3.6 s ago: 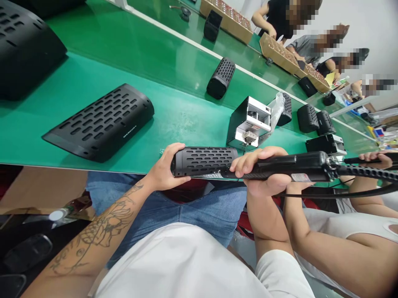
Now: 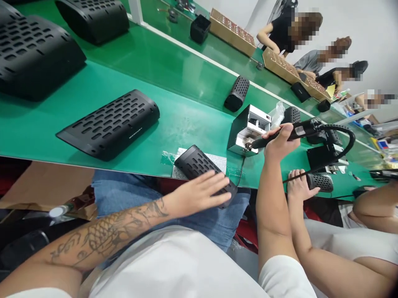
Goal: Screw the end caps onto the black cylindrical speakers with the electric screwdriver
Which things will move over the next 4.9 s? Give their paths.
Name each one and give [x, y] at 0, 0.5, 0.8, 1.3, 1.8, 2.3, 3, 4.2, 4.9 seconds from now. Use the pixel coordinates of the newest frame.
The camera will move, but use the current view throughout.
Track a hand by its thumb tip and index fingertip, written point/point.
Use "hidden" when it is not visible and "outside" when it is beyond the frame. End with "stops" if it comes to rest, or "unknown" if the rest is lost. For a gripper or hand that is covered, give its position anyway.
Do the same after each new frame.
black electric screwdriver: [287, 135] [295, 137] [289, 137] [286, 175] [274, 174] [292, 168] [292, 145] [270, 225] [256, 178]
black cylindrical speaker: [204, 172] [203, 161] [202, 162] [201, 163] [202, 163] [202, 163] [205, 163] stops
left hand: [206, 198]/[225, 194] [207, 177]/[217, 151] [206, 178]/[215, 151] [207, 179]/[215, 152] [207, 178]/[215, 152] [208, 179]/[215, 152] [183, 178]/[181, 140] [198, 193]/[207, 197] [183, 182]/[184, 145]
right hand: [293, 121]/[279, 128] [302, 127]/[288, 130] [294, 125]/[280, 131] [289, 182]/[270, 167] [260, 181]/[254, 174] [297, 163]/[278, 159] [302, 134]/[286, 136] outside/[290, 242] [253, 188]/[238, 171]

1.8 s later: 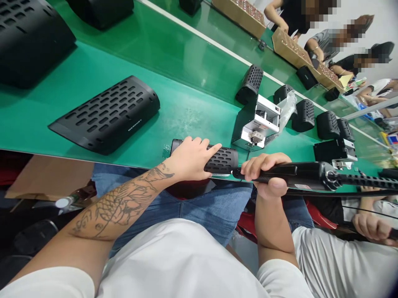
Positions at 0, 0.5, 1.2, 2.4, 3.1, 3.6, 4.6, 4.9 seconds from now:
black electric screwdriver: [287, 174] [308, 168] [307, 141] [290, 238] [270, 181] [261, 176] [297, 130] [306, 135]
left hand: [210, 172]/[218, 146] [211, 173]/[219, 145] [185, 172]/[183, 133] [202, 191]/[211, 194] [185, 176]/[185, 138] stops
right hand: [273, 182]/[264, 173] [316, 163]/[292, 156] [320, 128]/[300, 130] outside/[315, 262] [267, 193]/[248, 171] [237, 197]/[235, 176] [302, 115]/[288, 124] [310, 118]/[296, 123]

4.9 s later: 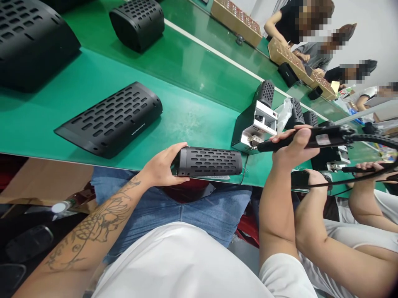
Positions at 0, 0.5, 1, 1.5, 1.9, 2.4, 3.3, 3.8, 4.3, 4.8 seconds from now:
black electric screwdriver: [302, 139] [297, 140] [232, 186] [213, 163] [222, 168] [335, 147] [296, 139] [282, 149] [329, 208] [325, 201]
black cylindrical speaker: [208, 162] [207, 162] [204, 164] [199, 164] [199, 165] [198, 151] [224, 74] stops
black cylindrical speaker: [137, 24] [137, 24] [137, 24] [137, 24] [137, 24] [137, 24] [137, 24] [162, 32] [206, 124] [206, 162]
left hand: [187, 177]/[186, 144] [187, 177]/[187, 144] [189, 178]/[188, 144] [190, 179]/[190, 145] [190, 179]/[190, 144] [183, 170]/[172, 142] [202, 64]/[190, 53] [172, 48]/[146, 31] [175, 138]/[177, 103] [183, 173]/[187, 143]
right hand: [304, 123]/[292, 128] [307, 127]/[293, 131] [212, 207]/[204, 180] [184, 178]/[193, 170] [190, 188]/[195, 174] [351, 135]/[312, 132] [289, 129]/[284, 133] [277, 144]/[272, 143] [348, 216]/[318, 199] [321, 204]/[302, 187]

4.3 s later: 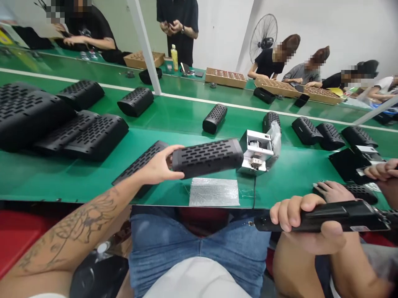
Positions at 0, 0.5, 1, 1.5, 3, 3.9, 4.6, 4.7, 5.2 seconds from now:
black electric screwdriver: [317, 218] [305, 210] [278, 190] [272, 192] [240, 186] [291, 150] [264, 179] [232, 188] [203, 195]
black cylindrical speaker: [206, 158] [214, 189] [214, 190] [215, 191] [216, 189] [215, 189] [216, 189] [215, 190] [212, 190]
left hand: [185, 173]/[185, 147] [196, 202]/[197, 175] [196, 203]/[198, 176] [195, 204]/[196, 176] [198, 204]/[195, 175] [198, 203]/[194, 176] [202, 206]/[194, 174] stops
right hand: [337, 224]/[305, 209] [300, 212]/[287, 200] [261, 190]/[262, 189] [253, 202]/[255, 196] [226, 192]/[229, 189] [292, 138]/[286, 144] [259, 173]/[250, 169] [226, 193]/[220, 187] [182, 205]/[191, 198]

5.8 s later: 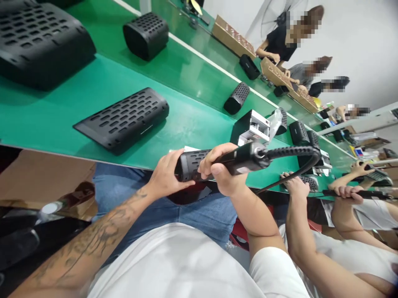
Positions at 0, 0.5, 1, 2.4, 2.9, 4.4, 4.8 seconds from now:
black electric screwdriver: [233, 162] [283, 136] [307, 160] [299, 146] [286, 140] [284, 146] [284, 138]
black cylindrical speaker: [200, 166] [207, 175] [204, 158] [205, 159] stops
left hand: [194, 181]/[186, 150] [204, 202]/[225, 202] [214, 174]/[224, 150] [216, 173]/[224, 148] [193, 168]/[193, 136] [193, 172]/[189, 141] [192, 175]/[190, 144]
right hand: [212, 164]/[214, 158] [283, 123]/[278, 130] [304, 149]/[293, 151] [293, 134]/[287, 138] [283, 130]/[280, 135] [270, 134]/[266, 139] [284, 124]/[280, 133]

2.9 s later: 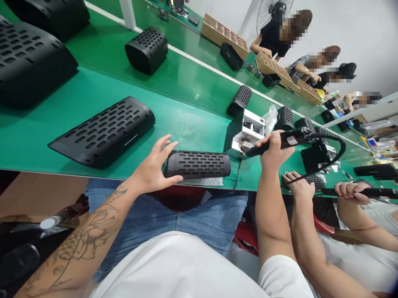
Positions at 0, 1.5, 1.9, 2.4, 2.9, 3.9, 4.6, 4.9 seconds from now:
black electric screwdriver: [280, 142] [272, 152] [279, 139] [262, 174] [212, 168] hidden [280, 136] [279, 138]
black cylindrical speaker: [198, 165] [197, 167] [198, 168] [196, 170] [188, 172] [188, 170] [212, 81] [220, 77]
left hand: [184, 176]/[181, 143] [184, 180]/[178, 148] [184, 183]/[180, 151] [185, 185]/[181, 150] [187, 184]/[182, 149] [186, 182]/[183, 150] [202, 104]/[182, 88] [214, 98]/[199, 83]
right hand: [275, 130]/[274, 136] [254, 140]/[253, 144] [276, 124]/[274, 133] [251, 174]/[240, 164] [175, 176]/[190, 167] unknown

